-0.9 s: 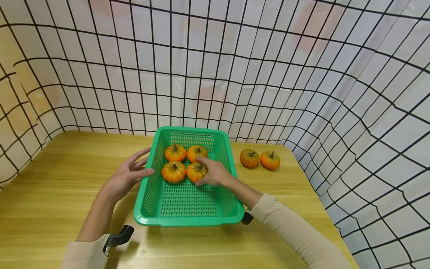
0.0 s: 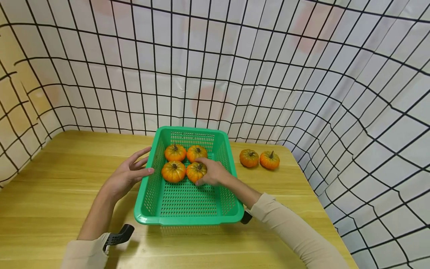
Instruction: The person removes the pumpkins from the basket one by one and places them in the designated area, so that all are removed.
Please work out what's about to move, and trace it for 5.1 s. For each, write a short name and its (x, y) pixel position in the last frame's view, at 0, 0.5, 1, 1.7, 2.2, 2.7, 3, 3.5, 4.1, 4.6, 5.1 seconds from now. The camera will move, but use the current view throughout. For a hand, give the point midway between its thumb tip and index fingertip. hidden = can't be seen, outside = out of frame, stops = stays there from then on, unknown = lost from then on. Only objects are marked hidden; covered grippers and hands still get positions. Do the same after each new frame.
small orange pumpkin: (197, 172) (196, 172) (197, 171) (199, 165) (201, 163) (215, 156) (226, 152) (242, 154) (253, 163) (254, 172) (254, 175)
right hand: (198, 171) (198, 171) (199, 170) (200, 164) (202, 161) (215, 155) (226, 152) (242, 153) (255, 162) (256, 170) (256, 173)

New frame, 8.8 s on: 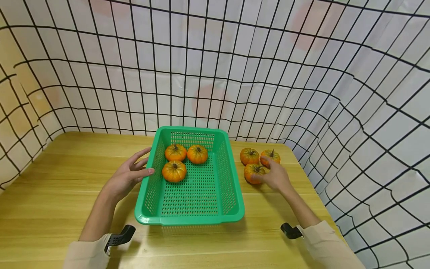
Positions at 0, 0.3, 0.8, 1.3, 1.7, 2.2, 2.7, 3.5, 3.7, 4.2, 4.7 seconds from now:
right hand: (260, 165) (261, 159) (253, 146) (236, 138) (217, 135) (194, 139) (184, 143) (173, 154) (172, 156) (174, 163) (174, 167)

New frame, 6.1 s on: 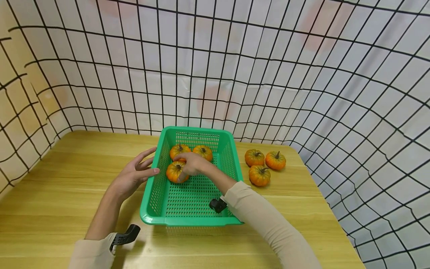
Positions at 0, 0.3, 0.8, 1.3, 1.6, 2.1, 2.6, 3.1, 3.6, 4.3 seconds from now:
small orange pumpkin: hidden (178, 173) (178, 173) (179, 171) (179, 169) (184, 167) (193, 167) (203, 163) (215, 161) (232, 159)

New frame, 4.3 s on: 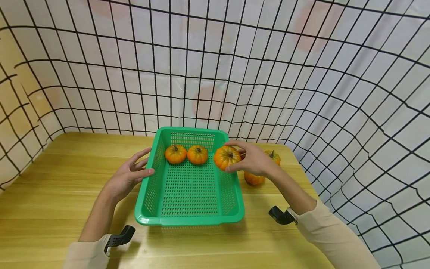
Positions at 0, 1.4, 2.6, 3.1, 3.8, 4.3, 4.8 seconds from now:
small orange pumpkin: (227, 158) (258, 158) (275, 164) (279, 172) (277, 176) stops
right hand: (228, 157) (258, 156) (276, 160) (280, 167) (278, 172) stops

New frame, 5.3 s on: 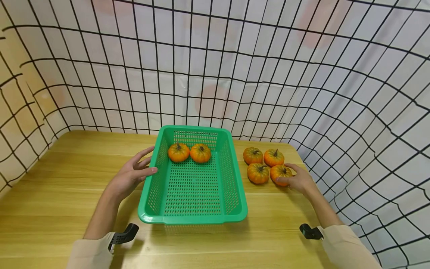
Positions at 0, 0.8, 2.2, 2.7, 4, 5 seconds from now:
right hand: (282, 171) (283, 171) (284, 163) (280, 154) (239, 133) (207, 124)

